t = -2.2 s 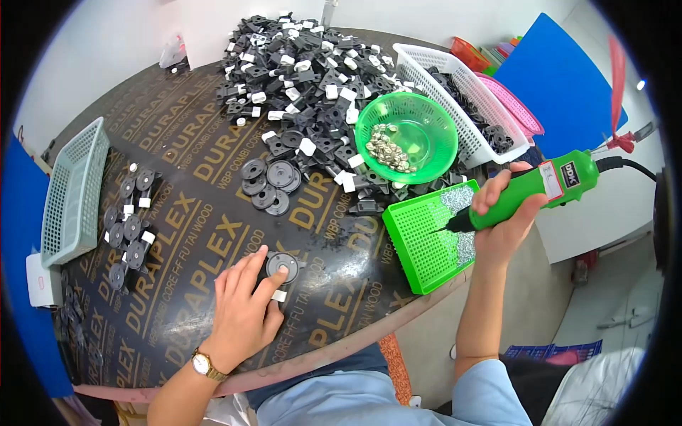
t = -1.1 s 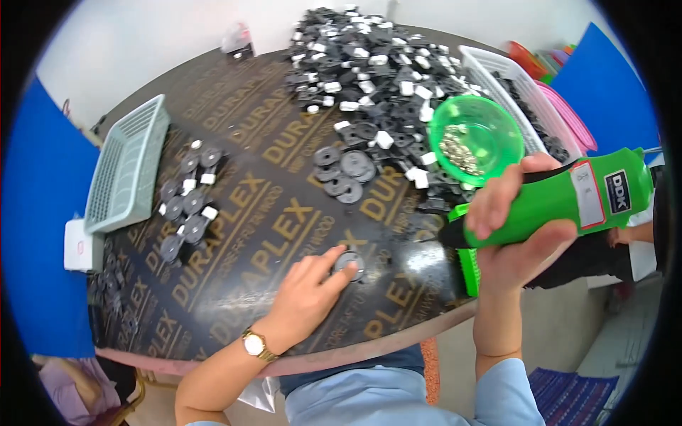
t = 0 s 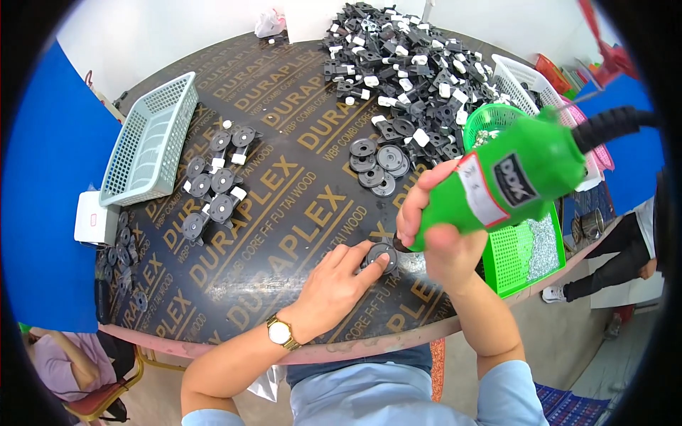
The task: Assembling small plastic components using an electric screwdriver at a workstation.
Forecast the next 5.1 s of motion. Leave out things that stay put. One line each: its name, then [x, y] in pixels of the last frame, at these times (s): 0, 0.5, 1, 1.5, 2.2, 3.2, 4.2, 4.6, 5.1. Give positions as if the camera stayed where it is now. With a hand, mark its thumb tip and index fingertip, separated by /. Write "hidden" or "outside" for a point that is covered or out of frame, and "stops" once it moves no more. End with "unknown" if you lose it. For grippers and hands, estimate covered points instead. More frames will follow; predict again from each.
green electric screwdriver: [492, 183] [551, 201] [582, 217] [588, 214] [582, 190] [585, 192] [522, 217] [508, 211] [534, 221]
black plastic disc assembly with white tab: [380, 259] [311, 314] [246, 363] hidden hidden hidden hidden hidden hidden
black plastic disc assembly with white tab: [222, 208] [222, 208] [222, 208] [213, 214] [320, 285] [382, 265] [391, 260] stops
left hand: [363, 281]/[383, 259] [303, 334]/[317, 312] [238, 373]/[235, 364] [216, 241]/[212, 217] [316, 315]/[320, 286] [372, 293]/[385, 266] [384, 289]/[391, 261] [384, 290]/[391, 262] [389, 287]/[393, 255]
right hand: [444, 241]/[429, 169] [556, 223]/[523, 162] [592, 214]/[579, 192] [588, 224]/[576, 191] [579, 197]/[568, 173] [579, 192]/[572, 172] [500, 281]/[456, 181] [461, 264]/[442, 186] [531, 266]/[483, 181]

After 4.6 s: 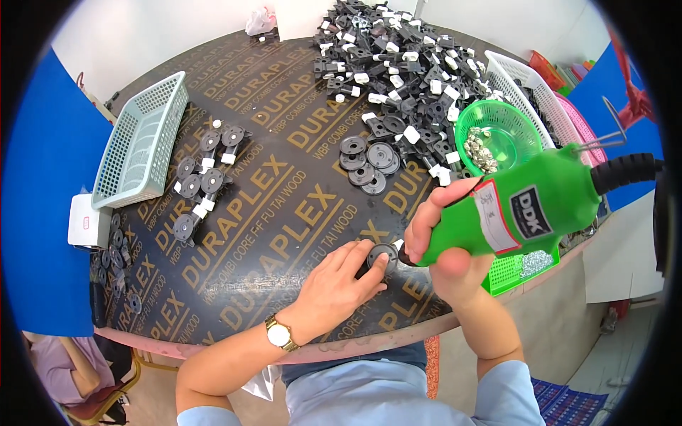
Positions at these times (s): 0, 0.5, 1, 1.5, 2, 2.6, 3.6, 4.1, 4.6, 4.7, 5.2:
green electric screwdriver: [503, 211] [530, 222] [535, 236] [525, 221] [499, 215] [513, 203] [582, 202] [582, 198] [535, 206] [521, 202] [482, 173]
black plastic disc assembly with white tab: [382, 259] [381, 257] [383, 256] [381, 260] [382, 258] [386, 264] [366, 255] [365, 246] [390, 250] stops
left hand: [377, 288]/[384, 260] [382, 285]/[386, 253] [376, 279]/[378, 266] [380, 287]/[380, 240] [383, 281]/[379, 243] [388, 281]/[380, 247] [363, 281]/[367, 259] [355, 272]/[369, 252] [365, 280]/[392, 255] stops
right hand: [453, 266]/[436, 185] [526, 268]/[477, 180] [577, 290]/[504, 187] [541, 275]/[486, 179] [425, 263]/[430, 190] [495, 238]/[471, 170] [578, 208]/[568, 182] [574, 197]/[567, 179] [558, 247]/[498, 162] [533, 249]/[475, 161] [422, 210]/[428, 165]

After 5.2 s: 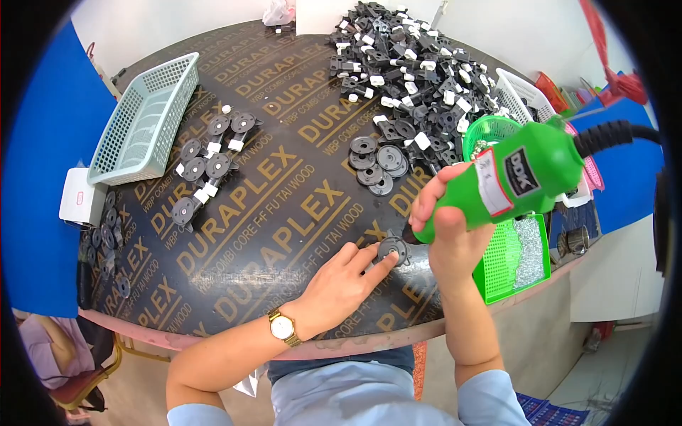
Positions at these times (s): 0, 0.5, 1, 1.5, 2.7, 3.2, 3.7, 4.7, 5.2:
green electric screwdriver: [496, 183] [578, 221] [581, 224] [578, 221] [507, 205] [489, 185] [584, 239] [577, 241] [595, 262]
black plastic disc assembly with white tab: [392, 251] [387, 256] [375, 253] [374, 254] [381, 258] [380, 264] [226, 383] hidden hidden
left hand: [365, 278]/[395, 255] [363, 283]/[391, 263] [367, 274]/[382, 258] [364, 273]/[379, 257] [380, 278]/[386, 259] [381, 289]/[382, 264] [222, 379]/[224, 367] [175, 317]/[176, 301] [215, 260]/[195, 211]
right hand: [441, 212]/[442, 171] [581, 232]/[562, 192] [583, 230]/[570, 203] [574, 229]/[564, 204] [506, 262]/[451, 175] [433, 209]/[448, 170] [586, 249]/[574, 217] [582, 249]/[573, 218] [609, 288]/[595, 231]

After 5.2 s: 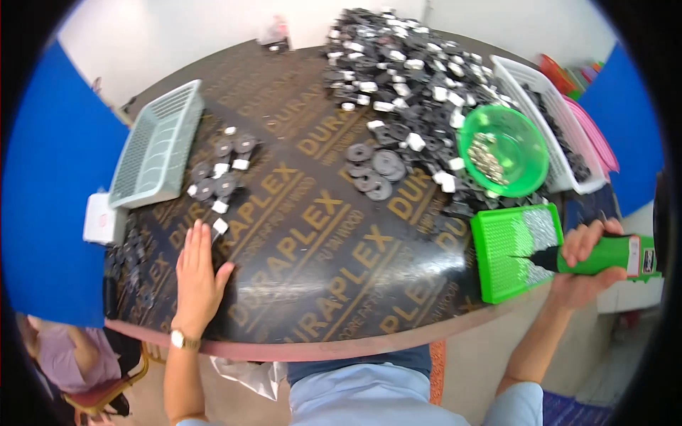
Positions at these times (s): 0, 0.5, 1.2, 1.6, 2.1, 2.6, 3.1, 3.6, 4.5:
green electric screwdriver: [607, 256] [549, 237] [503, 241] [503, 238] [495, 223] [551, 224] [598, 239] [590, 232] [498, 209]
black plastic disc assembly with white tab: [206, 236] [398, 275] [395, 274] [394, 274] [393, 275] [392, 275] [387, 260] stops
left hand: [232, 269]/[210, 227] [381, 296]/[400, 270] [389, 295]/[390, 281] [391, 296]/[389, 281] [391, 295]/[389, 282] [387, 295]/[387, 283] [365, 277]/[385, 271] [366, 276]/[384, 271] [389, 278]/[385, 271]
right hand: [623, 283]/[606, 220] [574, 285]/[515, 198] [501, 304]/[454, 201] [500, 298]/[455, 198] [439, 277]/[438, 205] [524, 266]/[503, 191] [598, 253]/[583, 215] [584, 246]/[576, 212] [473, 266]/[437, 177]

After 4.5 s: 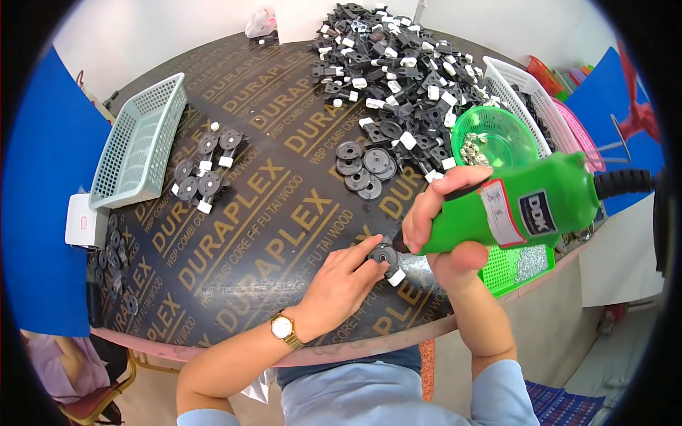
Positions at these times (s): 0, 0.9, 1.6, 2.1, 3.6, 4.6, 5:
green electric screwdriver: [501, 210] [597, 232] [586, 239] [582, 238] [582, 240] [594, 253] [595, 254]
black plastic disc assembly with white tab: [383, 259] [370, 271] [372, 272] [372, 270] [373, 273] [380, 274] [380, 274]
left hand: [379, 278]/[375, 271] [372, 290]/[375, 273] [369, 286]/[385, 253] [370, 287]/[385, 256] [368, 288]/[384, 258] [484, 281]/[492, 260] [485, 268]/[489, 258]
right hand: [480, 268]/[436, 176] [592, 252]/[574, 207] [583, 255]/[568, 216] [582, 254]/[565, 217] [583, 257]/[569, 216] [609, 276]/[586, 219] [612, 282]/[588, 219]

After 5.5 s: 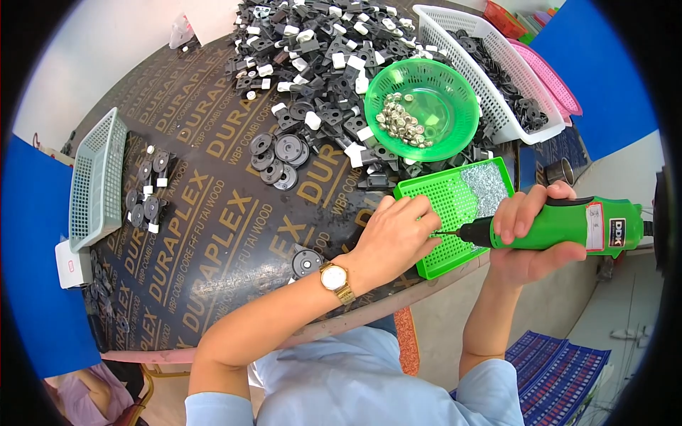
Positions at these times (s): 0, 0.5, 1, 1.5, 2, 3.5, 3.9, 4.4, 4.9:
green electric screwdriver: [562, 228] [558, 227] [401, 217] [328, 188] [340, 161] [528, 164] [532, 179] [505, 188] [427, 191]
black plastic disc assembly with white tab: [307, 263] [307, 263] [307, 246] [316, 236] [315, 238] hidden hidden hidden hidden
black plastic disc assembly with white tab: [151, 208] [151, 208] [151, 208] [151, 208] [151, 208] [151, 208] [155, 208] [336, 242] [337, 239]
left hand: [433, 241]/[434, 229] [397, 264]/[411, 213] [312, 269]/[313, 253] [309, 264]/[317, 242] [312, 270]/[322, 246] [123, 336]/[119, 331] [172, 228]/[151, 206] [313, 266]/[334, 242] [322, 263]/[340, 238]
right hand: [586, 264]/[551, 181] [580, 275]/[544, 179] [427, 300]/[356, 170] [308, 268]/[298, 156] [283, 211]/[315, 145] [530, 173]/[516, 143] [529, 182]/[519, 150] [525, 238]/[465, 151] [420, 257]/[377, 157]

